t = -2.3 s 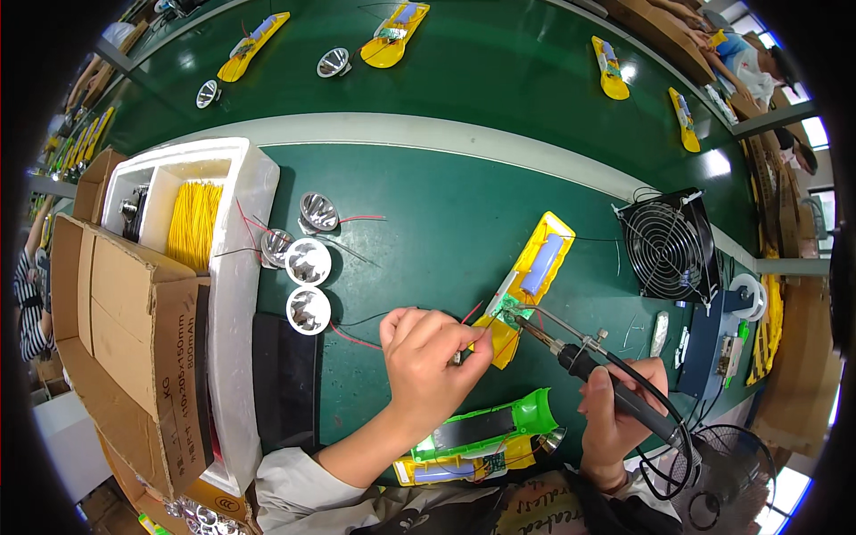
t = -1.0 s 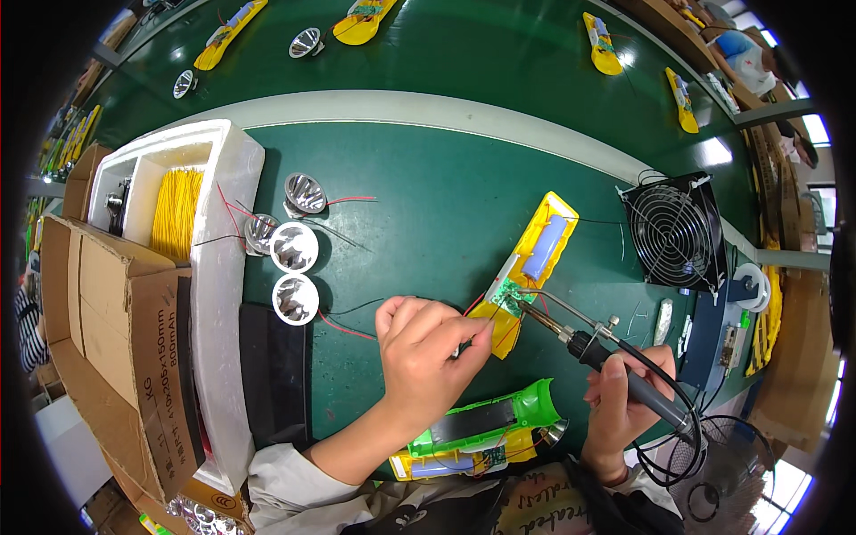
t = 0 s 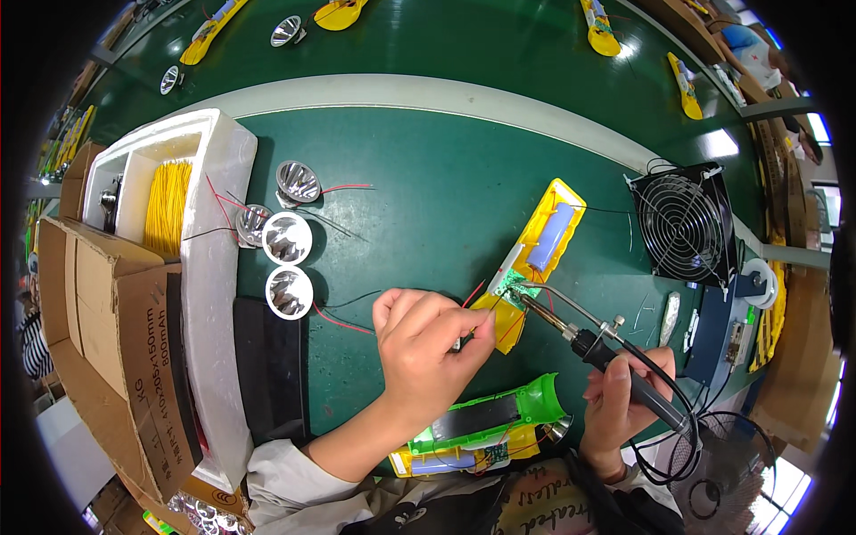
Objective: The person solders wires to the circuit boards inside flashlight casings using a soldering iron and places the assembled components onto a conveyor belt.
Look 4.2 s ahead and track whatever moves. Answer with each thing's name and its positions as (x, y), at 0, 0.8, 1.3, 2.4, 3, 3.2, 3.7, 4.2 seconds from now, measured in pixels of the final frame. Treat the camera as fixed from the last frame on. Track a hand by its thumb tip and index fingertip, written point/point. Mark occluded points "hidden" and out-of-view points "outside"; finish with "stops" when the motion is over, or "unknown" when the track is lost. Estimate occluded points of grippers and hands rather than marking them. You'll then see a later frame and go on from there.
soldering iron: (610, 361) (605, 367) (627, 390) (658, 370) (655, 375) (655, 382) (628, 384) (613, 381)
yellow flashlight casing with battery and circuit board: (534, 261) (534, 261) (534, 261) (528, 259) (527, 296) stops
silver reflector cup with wires: (459, 342) (455, 344) (453, 344) hidden (417, 343) hidden hidden hidden
left hand: (479, 319)/(475, 323) (479, 319)/(474, 324) (476, 315)/(473, 321) (517, 302)/(496, 263) (445, 344)/(433, 301) (454, 341)/(456, 321) (474, 341)/(477, 343) (474, 344)/(479, 348)
right hand: (615, 359)/(629, 361) (612, 365)/(624, 370) (640, 393)/(649, 393) (664, 365)/(665, 371) (661, 368)/(664, 373) (663, 376)/(667, 382) (625, 381)/(646, 381) (612, 375)/(631, 379)

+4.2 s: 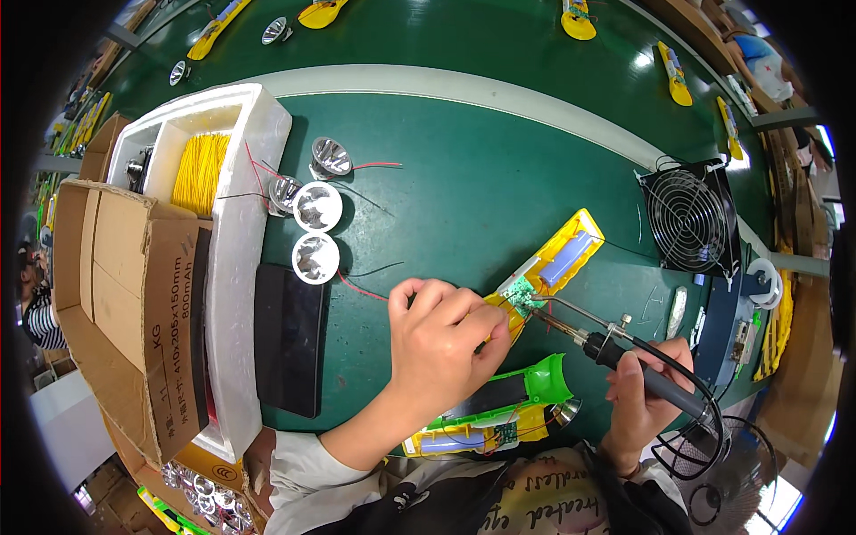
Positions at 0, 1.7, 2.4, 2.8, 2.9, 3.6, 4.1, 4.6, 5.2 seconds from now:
soldering iron: (623, 361) (617, 362) (664, 389) (659, 400) (659, 398) (660, 375) (659, 373) (674, 370) (668, 391)
yellow flashlight casing with battery and circuit board: (542, 276) (542, 276) (542, 276) (542, 276) (541, 281) outside outside stops
yellow flashlight casing with battery and circuit board: (576, 15) (576, 15) (576, 15) (576, 15) (576, 15) (576, 15) outside (581, 81) (559, 256)
silver reflector cup with wires: hidden hidden (463, 311) (470, 337) (471, 344) (401, 124) (365, 23) stops
left hand: (490, 320)/(495, 323) (490, 319)/(494, 323) (494, 314)/(495, 308) (486, 312)/(487, 307) (489, 314)/(484, 298) (425, 23)/(410, 8) (528, 6)/outside (562, 115)/(542, 100) (353, 205)/(356, 190)
right hand: (622, 354)/(640, 360) (617, 357)/(638, 359) (674, 385)/(681, 389) (667, 398)/(676, 402) (669, 398)/(675, 401) (666, 372)/(669, 380) (659, 369)/(663, 373) (677, 371)/(676, 376) (676, 386)/(673, 390)

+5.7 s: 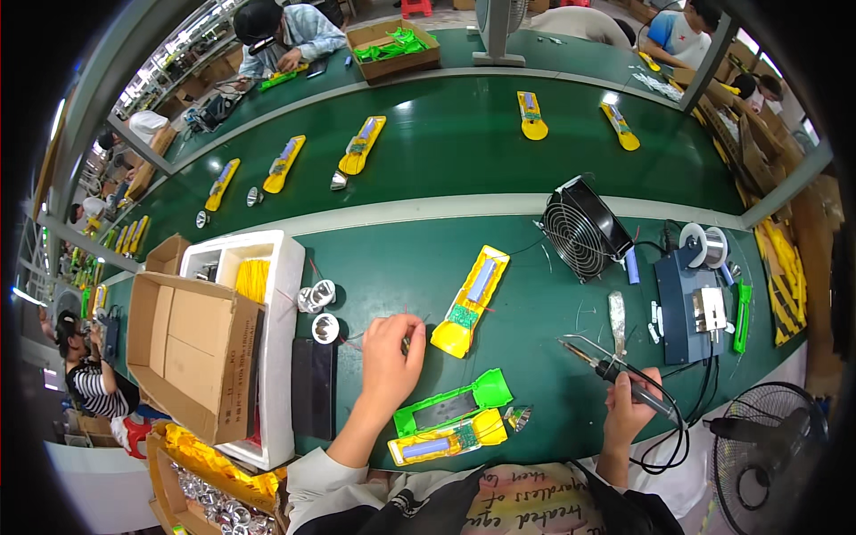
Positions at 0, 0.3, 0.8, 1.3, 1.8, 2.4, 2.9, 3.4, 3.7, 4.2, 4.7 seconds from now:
soldering iron: (619, 379) (615, 373) (575, 378) (538, 364) (539, 364) (538, 366) (536, 366) (536, 367) (542, 373) (592, 384) (593, 381)
silver reflector cup with wires: (405, 346) (418, 355) (426, 355) (433, 355) (441, 355) (440, 356) (440, 357) (441, 357) (440, 358) (425, 354) (427, 353)
left hand: (421, 330)/(417, 328) (436, 340)/(435, 335) (450, 339)/(443, 341) stops
right hand: (622, 372)/(631, 377) (617, 364)/(625, 371) (573, 375)/(592, 372) (534, 365)/(551, 361) (535, 362)/(554, 363) (535, 364)/(554, 363) (531, 366)/(552, 365) (531, 368)/(554, 367) (539, 375)/(564, 375) (596, 379)/(607, 387) (596, 376)/(606, 381)

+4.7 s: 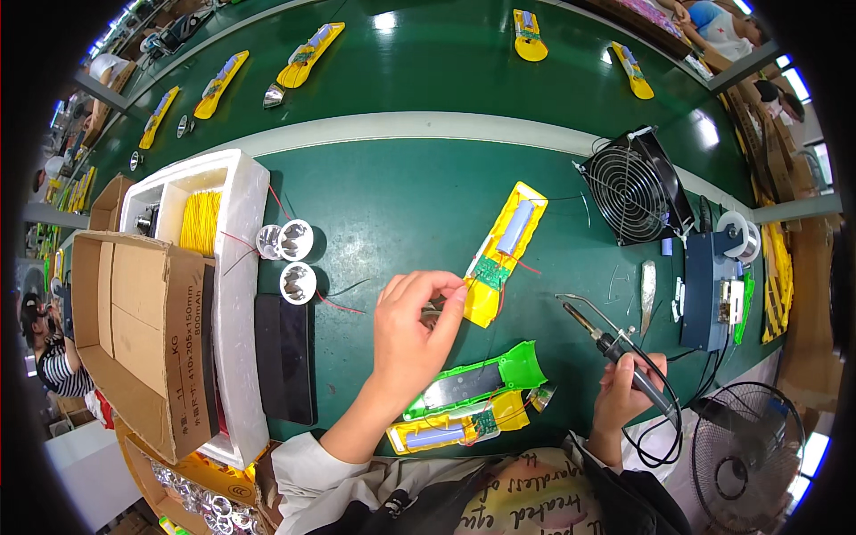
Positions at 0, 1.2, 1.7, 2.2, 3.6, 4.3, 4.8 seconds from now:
soldering iron: (622, 358) (574, 345) (576, 346) (582, 339) (633, 370) (647, 361) (646, 350)
yellow flashlight casing with battery and circuit board: (503, 254) (503, 254) (503, 254) (503, 254) (504, 253) (359, 46) (359, 46)
yellow flashlight casing with battery and circuit board: (528, 35) (528, 35) (528, 35) (528, 35) (528, 35) (528, 35) (516, 8)
silver reflector cup with wires: (432, 313) hidden hidden hidden hidden (326, 85) (326, 85)
left hand: (457, 293)/(453, 287) (472, 300)/(468, 298) (472, 300)/(469, 298) (473, 301)/(470, 299) (493, 301)/(461, 263) (428, 31)/(415, 20) (489, 39)/(481, 37)
right hand: (627, 354)/(634, 360) (574, 345)/(591, 347) (579, 345)/(595, 349) (579, 335)/(598, 337) (637, 368)/(646, 374) (648, 360)/(651, 366) (644, 350)/(649, 356)

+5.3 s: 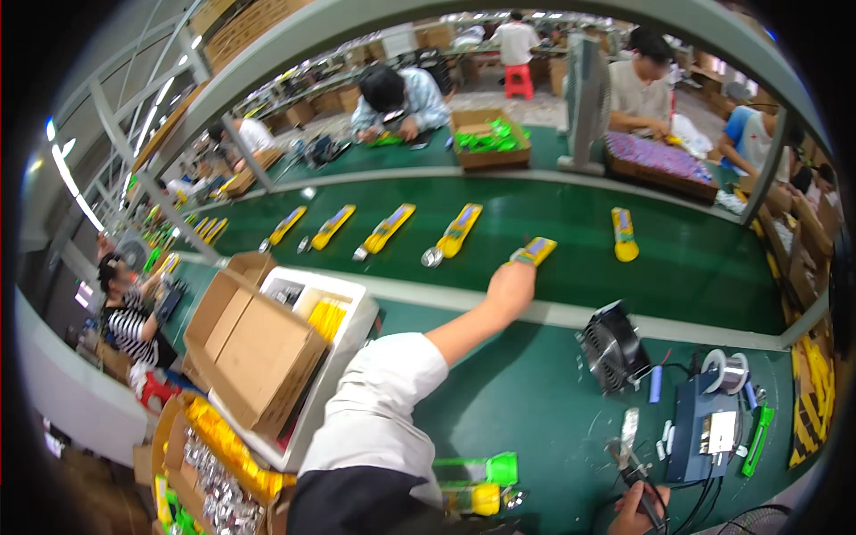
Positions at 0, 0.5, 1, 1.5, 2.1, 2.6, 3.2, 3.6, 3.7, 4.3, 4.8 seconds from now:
soldering iron: (638, 484) (633, 489) (622, 492) (602, 473) (599, 461) (551, 452) (546, 451) (546, 449) (546, 450) (551, 457) (604, 470)
yellow flashlight casing with battery and circuit board: (528, 258) (499, 392) stops
silver reflector cup with wires: (386, 349) (386, 349) hidden hidden (446, 425) (455, 427) (457, 427) (456, 428) (456, 428) (456, 427) hidden
left hand: (525, 278)/(523, 280) (456, 386)/(438, 385) (392, 331)/(387, 329) (452, 400)/(451, 397) (466, 418)/(465, 413) (473, 422)/(470, 419) (475, 422)/(470, 421) (474, 422)/(471, 420) (474, 422)/(471, 420) (474, 421)/(470, 419) (470, 411)/(468, 406)
right hand: (639, 480)/(640, 487) (634, 487)/(636, 491) (627, 489)/(629, 493) (605, 468)/(614, 474) (604, 455)/(609, 461) (550, 450)/(565, 453) (546, 449)/(559, 452) (552, 446)/(558, 451) (552, 446)/(558, 451) (548, 454)/(565, 457) (608, 463)/(615, 470)

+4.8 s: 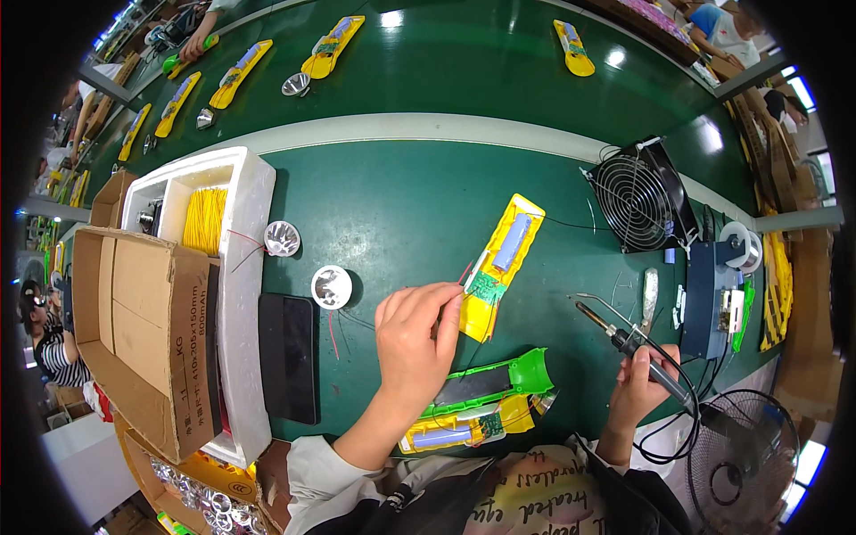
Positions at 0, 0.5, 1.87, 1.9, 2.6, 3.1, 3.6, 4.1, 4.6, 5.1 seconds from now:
soldering iron: (637, 354) (628, 354) (579, 347) (578, 347) (587, 348) (612, 366) (641, 368) (640, 373) (637, 366) (653, 376)
yellow flashlight casing with battery and circuit board: (500, 266) (500, 266) (500, 266) (500, 266) (500, 266) (499, 269) (480, 195) (422, 29) (409, 34) (409, 34)
yellow flashlight casing with battery and circuit board: (574, 47) (574, 47) (574, 47) (574, 47) (574, 47) (574, 47) (574, 47) (574, 47) (535, 32) (531, 128)
left hand: (458, 301)/(454, 293) (467, 312)/(465, 308) (465, 318)/(462, 317) (465, 318)/(462, 317) (469, 319)/(464, 314) (460, 310)/(457, 303) (479, 235)/(446, 210) (443, 20)/(432, 10) (534, 50)/(519, 45) (506, 168)/(495, 168)
right hand: (643, 346)/(649, 354) (635, 348)/(642, 354) (578, 344)/(596, 346) (577, 345)/(595, 346) (590, 346)/(607, 349) (616, 364)/(627, 368) (646, 367)/(651, 369) (640, 371)/(646, 375) (636, 365)/(642, 368) (658, 372)/(659, 378)

